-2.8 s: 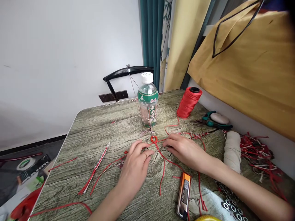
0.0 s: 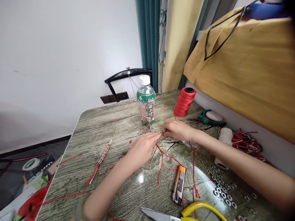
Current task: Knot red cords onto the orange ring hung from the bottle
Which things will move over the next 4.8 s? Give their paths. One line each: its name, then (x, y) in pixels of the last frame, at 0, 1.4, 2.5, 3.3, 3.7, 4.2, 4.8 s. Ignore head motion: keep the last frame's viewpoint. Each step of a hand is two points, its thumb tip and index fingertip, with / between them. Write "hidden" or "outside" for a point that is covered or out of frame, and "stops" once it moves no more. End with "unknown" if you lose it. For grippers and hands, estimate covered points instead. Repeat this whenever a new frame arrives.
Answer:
scissors with red and yellow handles: (185, 215) (185, 215) outside (275, 217) outside stops
orange ring with red cord tails: (157, 144) (157, 144) (156, 149) (158, 155) (158, 160) (155, 168) (160, 161)
long thin red cord: (162, 136) (173, 140) (137, 186) stops
knotted red cord: (195, 186) (195, 186) (195, 186) (195, 186) (195, 186) (192, 191) (194, 181)
left hand: (154, 141)/(163, 135) (150, 140)/(156, 134) (165, 153)/(167, 153) (164, 158)/(166, 158) (159, 155)/(161, 153) (167, 174)/(170, 173) (186, 195)/(188, 192)
right hand: (166, 134)/(165, 134) (214, 113)/(202, 110) outside outside outside (208, 220)/outside (205, 201)/(205, 203)

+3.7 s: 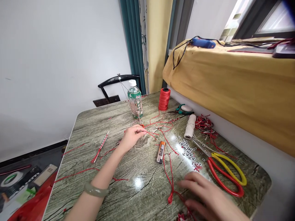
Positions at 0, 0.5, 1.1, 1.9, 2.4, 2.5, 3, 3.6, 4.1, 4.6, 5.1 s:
knotted red cord: (172, 192) (168, 156) (169, 149) (166, 153) (165, 153) (165, 152) (165, 154) (164, 152) (167, 154) stops
left hand: (146, 133)/(148, 132) (151, 141)/(153, 141) (162, 150)/(164, 150) (165, 151)/(167, 153) (165, 151)/(165, 155) (165, 151)/(165, 155) (165, 150)/(164, 156) (167, 150)/(166, 154) (167, 153)/(166, 156) (164, 152)/(166, 156) (165, 151)/(167, 154)
right hand: (192, 198)/(183, 189) (172, 156)/(173, 163) (172, 150)/(173, 153) (167, 153)/(167, 150) (166, 159)/(164, 153) (166, 157)/(165, 155) (167, 157)/(169, 158) (168, 152)/(167, 157) (166, 151)/(167, 156) (170, 151)/(168, 148) (170, 152)/(165, 150)

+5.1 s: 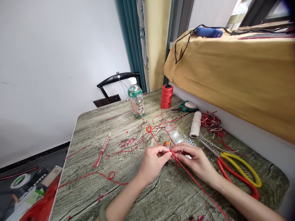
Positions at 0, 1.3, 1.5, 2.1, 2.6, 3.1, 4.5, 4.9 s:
knotted red cord: (176, 158) (176, 156) (176, 155) (179, 155) (183, 158) (184, 161) (180, 158) (180, 158)
left hand: (171, 153)/(173, 156) (172, 150)/(173, 153) (172, 150)/(174, 153) (164, 140)/(166, 139) (173, 148)/(177, 148) (178, 149)/(182, 151) (170, 147)/(171, 148) (169, 148)/(173, 151)
right hand: (176, 154)/(171, 152) (174, 148)/(174, 152) (174, 146)/(174, 150) (169, 139)/(169, 141) (176, 143)/(175, 146) (186, 149)/(181, 144) (191, 142)/(190, 130) (181, 147)/(178, 150)

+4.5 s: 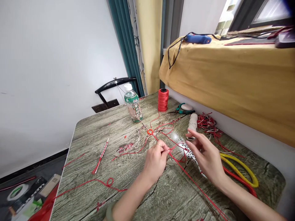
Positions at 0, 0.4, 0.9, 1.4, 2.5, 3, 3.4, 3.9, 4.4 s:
knotted red cord: (176, 161) (176, 161) (186, 169) (177, 161) (171, 155) (173, 154) (176, 155) stops
left hand: (166, 150)/(167, 151) (165, 151)/(169, 154) (169, 152)/(172, 150) (168, 149)/(166, 149) (165, 148)/(167, 148) (165, 145)/(167, 143) (166, 145)/(168, 145) (167, 146)/(169, 144) (167, 146)/(168, 147)
right hand: (187, 144)/(185, 133) (177, 150)/(175, 152) (174, 150)/(172, 156) (176, 147)/(177, 154) (173, 152)/(171, 154) (173, 150)/(171, 150) (174, 146)/(172, 146) stops

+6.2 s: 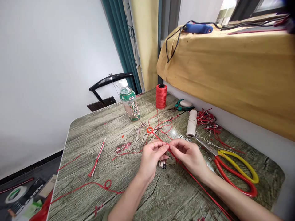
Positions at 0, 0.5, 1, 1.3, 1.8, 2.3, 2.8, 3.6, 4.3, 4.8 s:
long thin red cord: (136, 152) (136, 152) (136, 152) (136, 152) (136, 152) (136, 152) (146, 138) (155, 140) stops
knotted red cord: (176, 158) (174, 151) (177, 154) (179, 155) (178, 158) (179, 163) stops
left hand: (168, 145)/(169, 146) (169, 147)/(170, 145) (172, 149)/(167, 146) (177, 152)/(174, 148) (173, 153)/(178, 153) (168, 154)/(167, 148) (149, 138)/(144, 135) (156, 138)/(156, 138) (154, 138)/(153, 140) (157, 142)/(156, 145)
right hand: (171, 147)/(168, 149) (173, 148)/(169, 147) (175, 149)/(171, 150) (178, 151)/(174, 152) (179, 157)/(175, 158) (187, 168)/(185, 172) (165, 132)/(161, 132) (159, 141)/(161, 144) stops

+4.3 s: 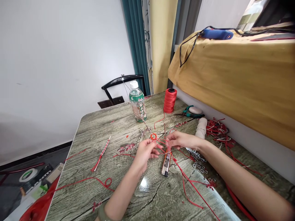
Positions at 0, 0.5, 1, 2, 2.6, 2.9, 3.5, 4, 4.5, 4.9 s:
long thin red cord: (160, 145) (160, 146) (150, 139) (147, 140) (148, 143) (148, 141) (148, 145) (154, 136) (154, 138) (158, 137)
left hand: (158, 143)/(157, 145) (161, 147)/(160, 150) (141, 148)/(140, 148) (127, 142)/(127, 143) (106, 155)/(106, 153) (103, 161)/(105, 159) (117, 151)/(118, 153) (155, 138)/(154, 137) (154, 140)/(154, 137) (153, 142)/(153, 141)
right hand: (166, 145)/(168, 149) (164, 145)/(167, 150) (166, 134)/(165, 134) (181, 118)/(178, 117) (220, 116)/(214, 114) unknown

